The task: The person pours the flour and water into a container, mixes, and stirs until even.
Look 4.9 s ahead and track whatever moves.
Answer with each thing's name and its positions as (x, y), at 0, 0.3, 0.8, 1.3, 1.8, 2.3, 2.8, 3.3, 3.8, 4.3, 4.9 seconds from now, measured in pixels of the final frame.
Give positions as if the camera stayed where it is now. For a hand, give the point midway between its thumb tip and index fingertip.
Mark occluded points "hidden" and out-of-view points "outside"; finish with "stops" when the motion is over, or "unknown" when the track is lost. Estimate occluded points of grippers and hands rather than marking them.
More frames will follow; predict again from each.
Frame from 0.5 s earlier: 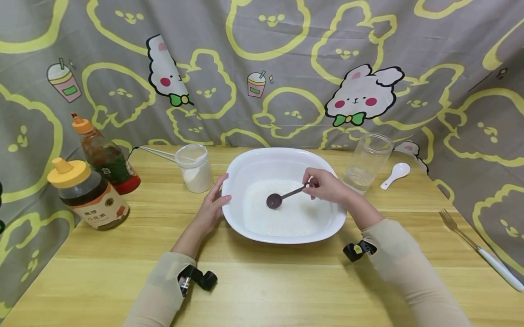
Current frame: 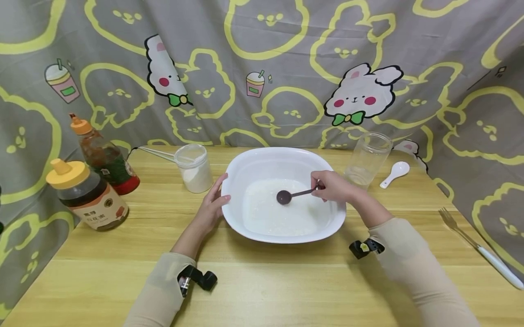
dark brown long-handled spoon: (300, 193) (294, 187) (298, 189) (281, 186) (301, 199) (287, 196) (291, 190) (297, 202) (289, 192) (292, 205) (278, 204)
right hand: (313, 192) (306, 188) (312, 189) (296, 187) (316, 195) (304, 194) (306, 191) (314, 195) (305, 190) (309, 200) (296, 199)

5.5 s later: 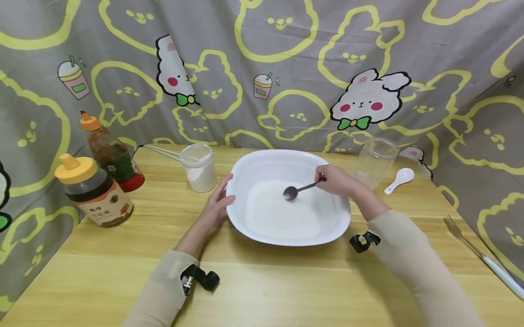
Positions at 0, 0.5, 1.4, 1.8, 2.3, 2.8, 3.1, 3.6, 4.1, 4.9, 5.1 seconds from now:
dark brown long-handled spoon: (305, 188) (306, 191) (298, 198) (292, 190) (302, 197) (285, 197) (305, 204) (295, 185) (303, 196) (301, 195) (309, 188)
right hand: (319, 185) (320, 187) (314, 195) (307, 192) (317, 197) (303, 197) (323, 199) (309, 188) (320, 196) (318, 194) (324, 190)

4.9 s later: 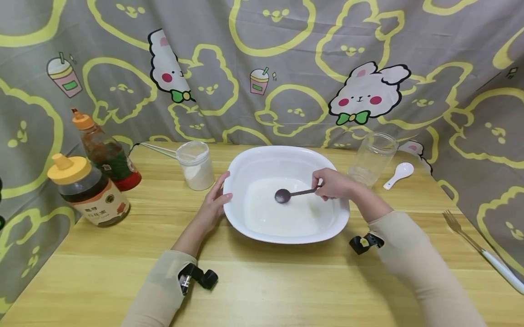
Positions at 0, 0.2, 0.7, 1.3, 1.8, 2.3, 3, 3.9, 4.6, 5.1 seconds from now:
dark brown long-handled spoon: (299, 193) (307, 185) (283, 195) (299, 184) (276, 206) (320, 195) (273, 203) (319, 186) (279, 178) (282, 209)
right hand: (317, 192) (322, 187) (302, 196) (316, 185) (296, 204) (336, 192) (292, 202) (335, 185) (291, 181) (301, 204)

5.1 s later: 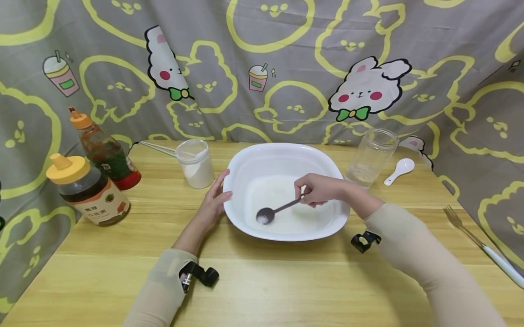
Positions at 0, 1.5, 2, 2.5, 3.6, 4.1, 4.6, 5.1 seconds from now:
dark brown long-handled spoon: (282, 207) (307, 187) (282, 199) (311, 192) (317, 197) (284, 195) (311, 205) (294, 187)
right hand: (301, 202) (322, 188) (301, 197) (328, 190) (332, 193) (303, 194) (328, 197) (312, 188)

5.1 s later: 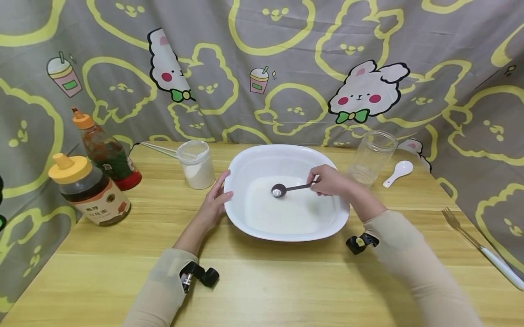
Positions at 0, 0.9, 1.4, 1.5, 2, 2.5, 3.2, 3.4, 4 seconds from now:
dark brown long-handled spoon: (294, 188) (304, 185) (275, 208) (276, 215) (319, 205) (299, 179) (282, 211) (304, 213) (301, 181)
right hand: (312, 189) (321, 185) (295, 205) (297, 210) (338, 198) (315, 181) (303, 207) (324, 206) (317, 183)

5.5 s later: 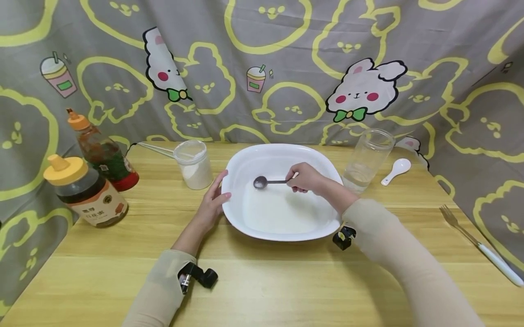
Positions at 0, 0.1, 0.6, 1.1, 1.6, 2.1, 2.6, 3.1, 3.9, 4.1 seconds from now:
dark brown long-handled spoon: (275, 182) (272, 186) (289, 213) (300, 186) (277, 199) (302, 191) (280, 211) (319, 199) (320, 206) (324, 198)
right hand: (289, 185) (286, 189) (308, 206) (316, 187) (295, 197) (318, 191) (301, 207) (336, 194) (339, 198) (343, 191)

